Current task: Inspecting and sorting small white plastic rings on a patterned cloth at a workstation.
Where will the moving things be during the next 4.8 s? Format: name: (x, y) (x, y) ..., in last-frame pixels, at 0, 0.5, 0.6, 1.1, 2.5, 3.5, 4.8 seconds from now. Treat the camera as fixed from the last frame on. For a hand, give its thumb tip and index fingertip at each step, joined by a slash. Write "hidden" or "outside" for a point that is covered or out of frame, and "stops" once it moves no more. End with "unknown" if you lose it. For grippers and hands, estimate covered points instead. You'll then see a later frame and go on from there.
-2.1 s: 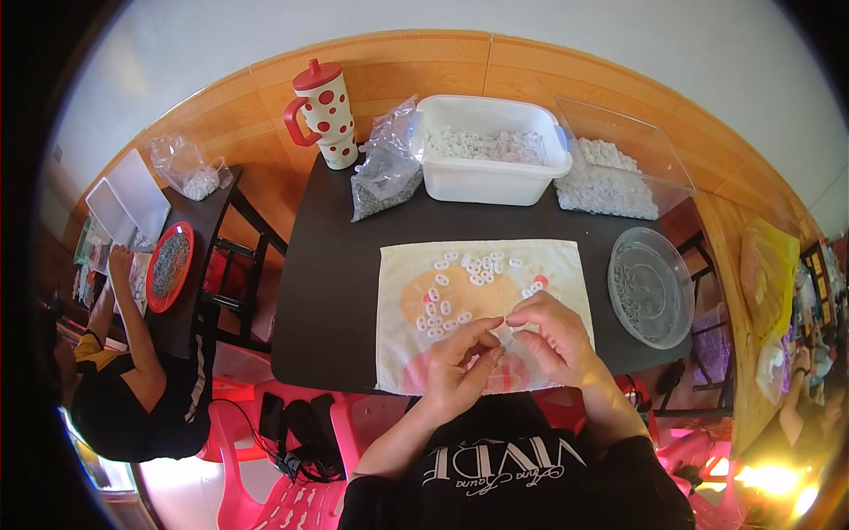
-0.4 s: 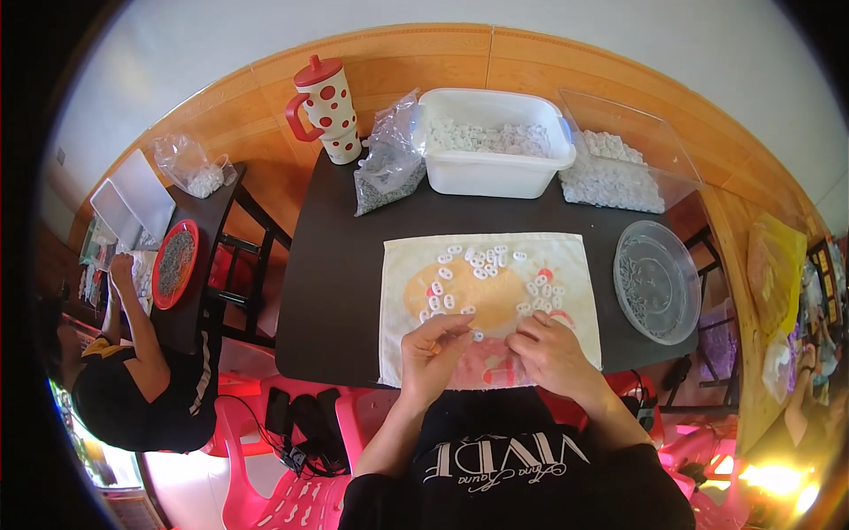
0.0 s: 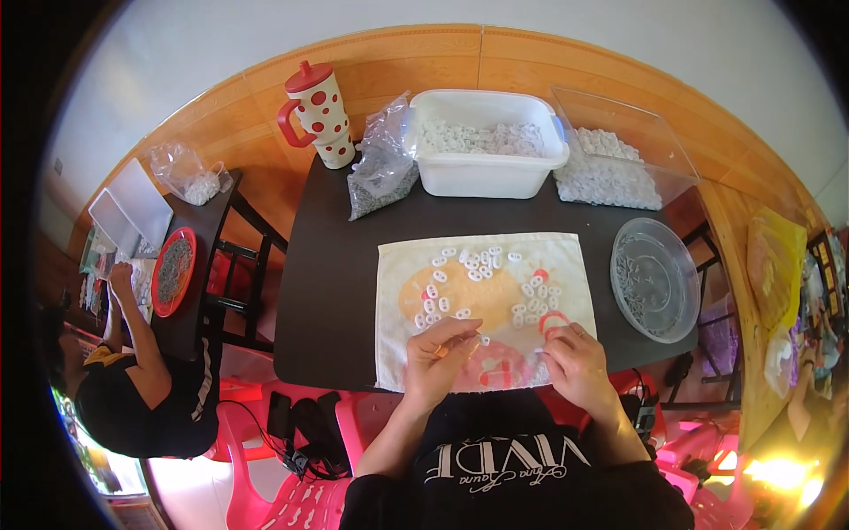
white two-hole plastic piece: (484, 341) (508, 350) (508, 351) (505, 348) (506, 357) (502, 352) hidden
white oval plastic cap: hidden (517, 331) (515, 332) (509, 336) (506, 353) hidden hidden
left hand: (476, 344)/(479, 325) (500, 356)/(504, 324) (501, 357)/(505, 325) (499, 357)/(503, 328) (502, 365)/(503, 345) (484, 359)/(492, 354) (481, 377)/(492, 369)
right hand: (547, 352)/(545, 348) (525, 330)/(524, 326) (524, 332)/(521, 329) (520, 336)/(517, 333) (511, 361)/(512, 345) (506, 372)/(507, 366) (512, 381)/(514, 375)

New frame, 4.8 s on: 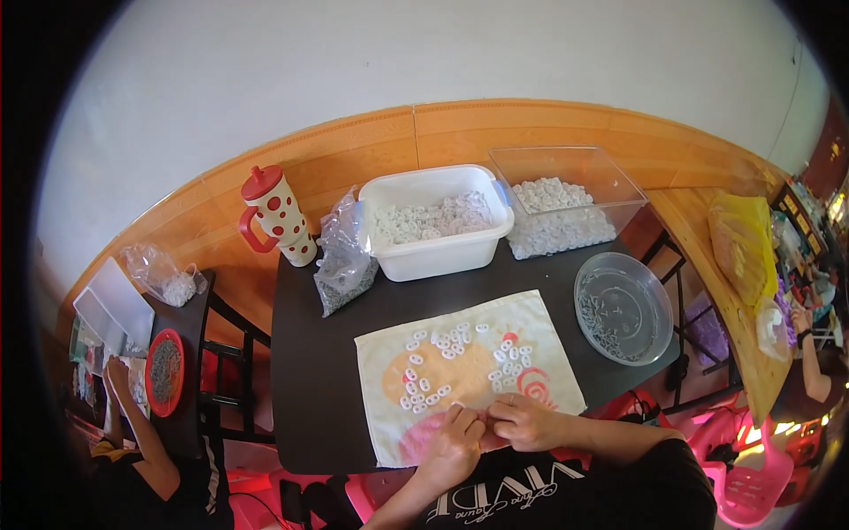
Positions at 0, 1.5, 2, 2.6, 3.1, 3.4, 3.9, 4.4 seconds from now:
left hand: (474, 440)/(482, 431) outside (433, 423)/(430, 412) (452, 416)/(450, 393) (451, 417)/(452, 399) (462, 410)/(458, 393) (480, 411)/(481, 404) (479, 414)/(479, 404)
right hand: (504, 436)/(504, 431) (506, 384)/(499, 380) (527, 387)/(521, 381) (473, 356)/(455, 344) (488, 369)/(476, 363) (487, 372)/(479, 366) (538, 350)/(533, 342) (538, 365)/(529, 357)

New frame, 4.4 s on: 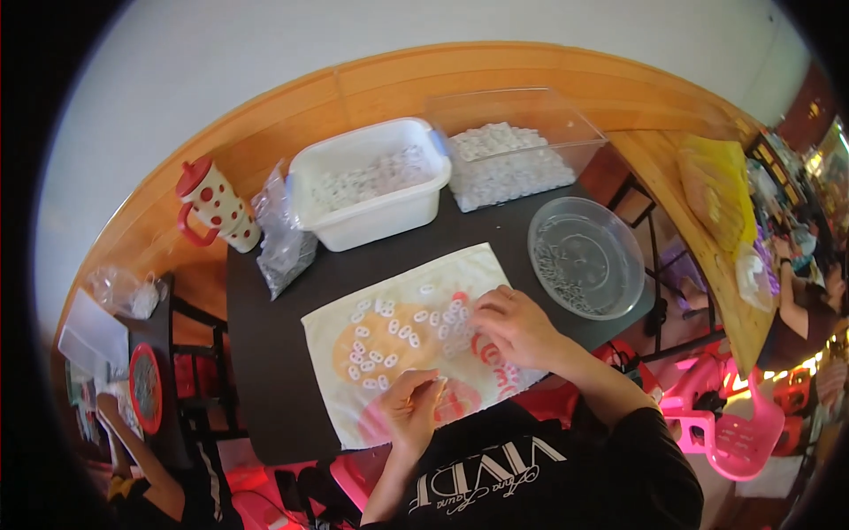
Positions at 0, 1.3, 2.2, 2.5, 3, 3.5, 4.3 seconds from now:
left hand: (439, 383)/(437, 372) (435, 380)/(424, 355) (439, 383)/(426, 356) (443, 383)/(428, 355) (443, 384)/(427, 356) (441, 384)/(427, 357) (434, 379)/(431, 366)
right hand: (497, 324)/(485, 317) (460, 365)/(454, 362) (447, 368)/(445, 367) (449, 369)/(445, 368) (449, 366)/(431, 356) (444, 366)/(435, 364) (481, 349)/(472, 346)

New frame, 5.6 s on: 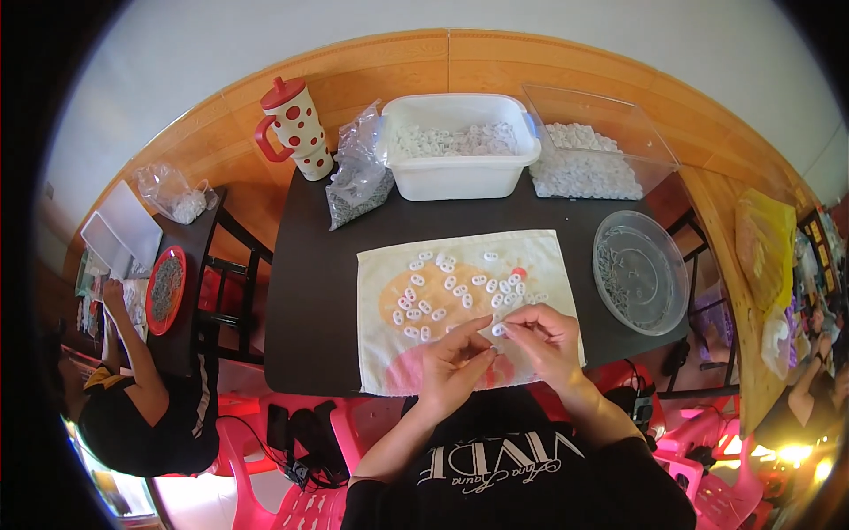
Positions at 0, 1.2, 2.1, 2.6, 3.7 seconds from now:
white oval plastic cap: (499, 329) (488, 342) hidden hidden hidden
left hand: (490, 354)/(489, 320) (477, 347)/(485, 334) (473, 363)/(484, 348) (474, 360)/(486, 348) (483, 361)/(490, 342)
right hand: (508, 329)/(507, 324) (502, 341)/(496, 336) (499, 365)/(498, 358) (498, 367)/(499, 361) (515, 278)/(507, 271)

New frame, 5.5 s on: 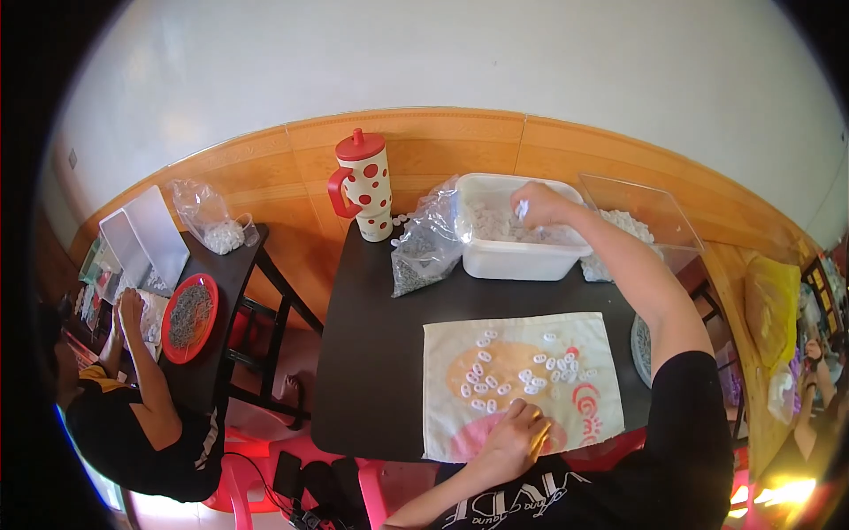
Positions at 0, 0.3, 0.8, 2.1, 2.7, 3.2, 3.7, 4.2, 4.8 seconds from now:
handful of white plastic pieces: (521, 209) (542, 265) (515, 361) stops
pinch of small metal pins: hidden hidden hidden hidden hidden hidden hidden (651, 343) (563, 402)
left hand: (544, 436)/(552, 423) (540, 434)/(548, 423) (538, 432)/(547, 424) (538, 431)/(545, 421) (537, 431)/(543, 421) (536, 416)/(541, 402) (533, 405)/(539, 396) (536, 410)/(540, 404) (540, 411)/(543, 391)
right hand: (528, 230)/(514, 218) (552, 286)/(535, 276) (548, 348)/(520, 334) (575, 354)/(559, 350) (535, 357)/(531, 352) (557, 413)/(557, 404) (671, 350)/(670, 342) (661, 352)/(655, 343) (572, 403)/(572, 400)

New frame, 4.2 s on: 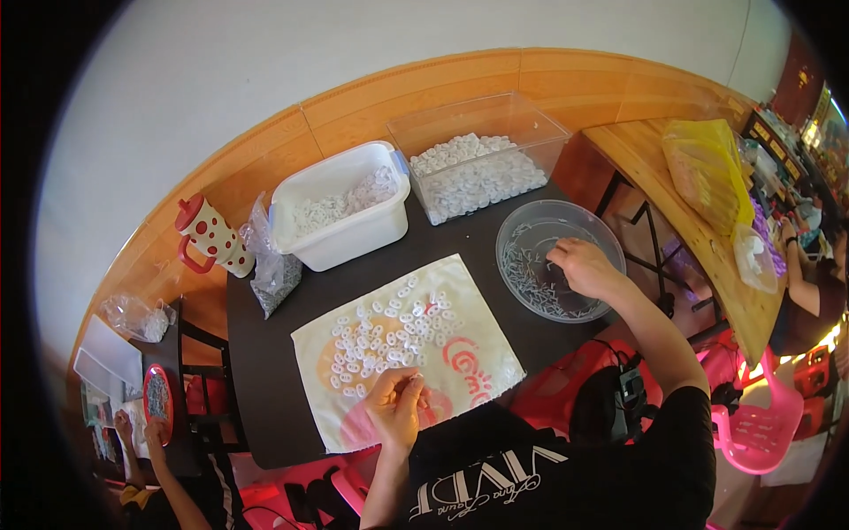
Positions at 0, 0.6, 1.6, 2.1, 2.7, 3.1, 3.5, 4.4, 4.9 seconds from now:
pinch of small metal pins: (549, 261) (431, 366) (418, 372) (421, 360) (411, 372) stops
right hand: (566, 266)/(553, 260) (443, 364)/(438, 363) (429, 373)/(425, 374) (432, 364)/(417, 358) (423, 371)/(409, 369) (427, 367)/(415, 370) stops

